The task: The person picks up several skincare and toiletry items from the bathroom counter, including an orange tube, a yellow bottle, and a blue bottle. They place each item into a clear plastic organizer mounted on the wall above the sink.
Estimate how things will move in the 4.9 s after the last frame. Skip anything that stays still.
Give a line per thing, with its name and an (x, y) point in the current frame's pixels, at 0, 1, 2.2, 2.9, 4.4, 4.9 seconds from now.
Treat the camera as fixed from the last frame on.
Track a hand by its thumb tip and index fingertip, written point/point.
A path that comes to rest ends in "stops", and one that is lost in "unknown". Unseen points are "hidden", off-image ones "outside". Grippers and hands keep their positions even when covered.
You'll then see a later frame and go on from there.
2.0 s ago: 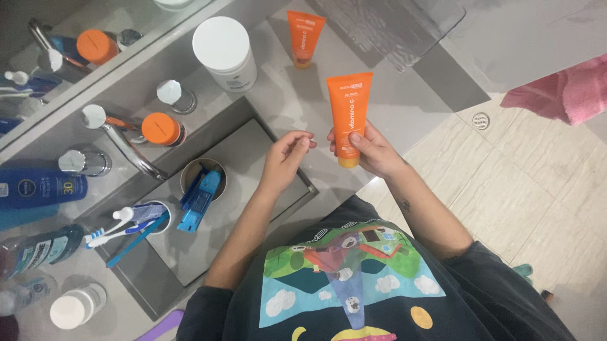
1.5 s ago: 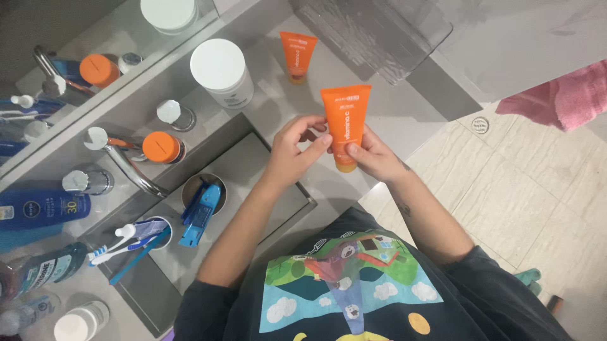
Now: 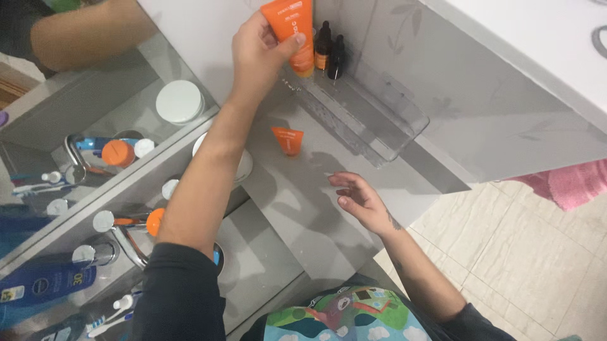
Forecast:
orange vitamin C tube with yellow cap: (294, 33) (294, 33) (294, 59) stops
left hand: (301, 36)/(294, 10) (301, 29)/(293, 6) (287, 140)/(282, 124) (283, 238)/(283, 226) (266, 263)/(266, 252) (265, 257)/(265, 247)
right hand: (341, 201)/(336, 175) (342, 196)/(337, 175) (343, 211)/(338, 190) (331, 240)/(323, 218) (289, 171)/(300, 142) (280, 155)/(290, 128)

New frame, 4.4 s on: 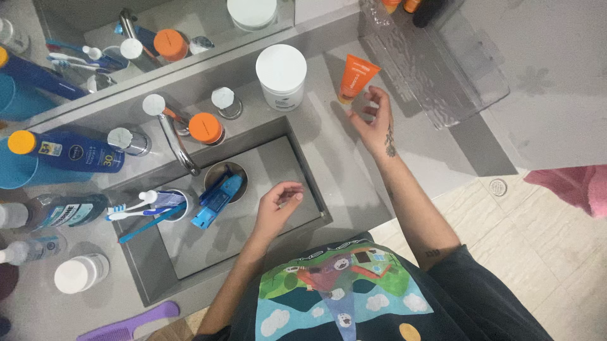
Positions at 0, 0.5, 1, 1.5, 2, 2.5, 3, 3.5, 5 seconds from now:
orange vitamin C tube with clear neck and yellow cap: (356, 79) (358, 79) (358, 77) (365, 81) (369, 122) (361, 153) (347, 163) (339, 171) (325, 157)
left hand: (300, 197)/(301, 188) (300, 191)/(300, 183) (299, 191)/(299, 182) (300, 191)/(300, 183) (310, 196)/(310, 185) (318, 206)/(319, 194) (331, 222)/(310, 189) (318, 219)/(315, 193) (249, 168)/(284, 148)
right hand: (349, 115)/(370, 89) (346, 96)/(364, 72) (346, 89)/(359, 70) (350, 97)/(361, 80) (358, 141)/(357, 127) (354, 169)/(350, 155) (338, 177)/(339, 162) (341, 168)/(331, 165) (334, 158)/(315, 157)

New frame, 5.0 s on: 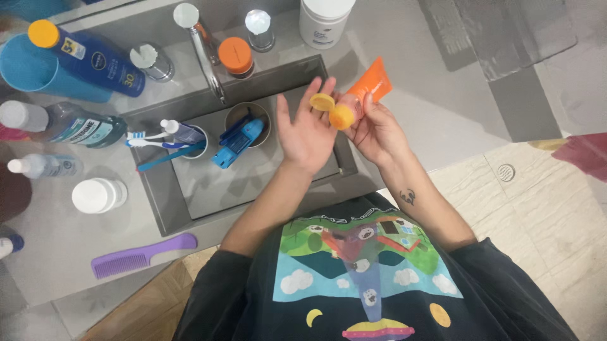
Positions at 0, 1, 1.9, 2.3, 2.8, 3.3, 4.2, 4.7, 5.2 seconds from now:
orange vitamin C tube with clear neck and yellow cap: (363, 93) (373, 85) (368, 87) (368, 91) (373, 90) (364, 98) (390, 109) (397, 95) (418, 88)
left hand: (280, 97)/(319, 81) (276, 89)/(320, 62) (338, 132)/(314, 100) (358, 138)/(336, 106) (355, 151)/(338, 111) (300, 80)/(320, 51) (280, 105)/(306, 74) (319, 115)/(333, 82) (369, 161)/(364, 114)
right hand: (374, 94)/(351, 94) (378, 90)/(362, 84) (389, 83)/(364, 82) (388, 86)/(361, 85) (392, 85)/(363, 82) (368, 104)/(352, 102) (352, 134)/(362, 109) (380, 104)/(376, 89) (382, 116)/(386, 87)

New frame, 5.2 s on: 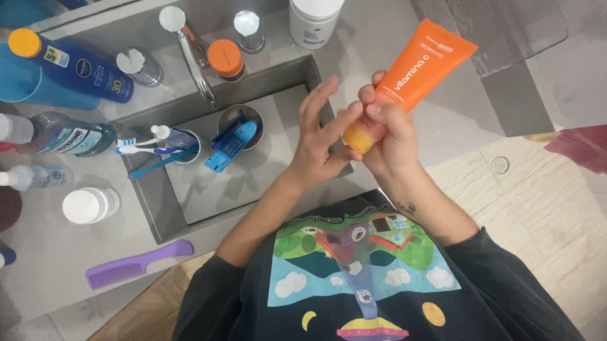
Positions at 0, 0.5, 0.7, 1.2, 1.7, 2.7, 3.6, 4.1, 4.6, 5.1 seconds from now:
orange vitamin C tube with clear neck and yellow cap: (411, 81) (401, 77) (408, 70) (396, 92) (409, 100) (412, 93) outside outside outside outside
left hand: (363, 156)/(358, 108) (361, 151)/(328, 100) (360, 145)/(320, 91) (320, 127)/(306, 87) (345, 163)/(332, 126) (337, 173)/(334, 149) (382, 105)/(385, 86) (372, 105)/(373, 90) stops
right hand: (376, 110)/(379, 80) (368, 107)/(371, 78) (375, 102)/(373, 74) (390, 115)/(376, 91) (404, 120)/(390, 98) (406, 114)/(392, 91) outside outside outside outside

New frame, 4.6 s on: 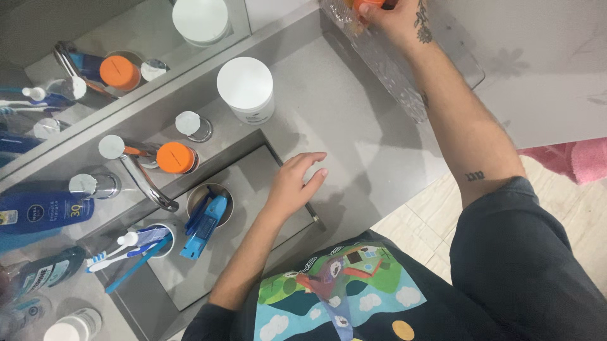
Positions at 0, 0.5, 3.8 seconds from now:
orange vitamin C tube with clear neck and yellow cap: (365, 7) (359, 7) outside
left hand: (324, 172)/(323, 156) (324, 172)/(323, 156) (384, 90)/(388, 74)
right hand: (363, 9)/(365, 4) (358, 6)/(364, 0) outside

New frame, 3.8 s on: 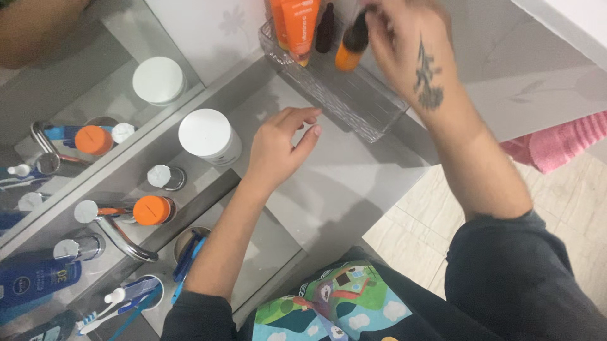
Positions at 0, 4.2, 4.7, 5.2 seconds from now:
orange vitamin C tube with yellow cap: (279, 21) hidden (276, 46) hidden
dropper bottle with orange label: (352, 45) (323, 36) (320, 43) (320, 43)
right hand: (377, 22)/(373, 10) (337, 26)/(333, 6) (342, 68)/(338, 49) (316, 185)/(314, 170)

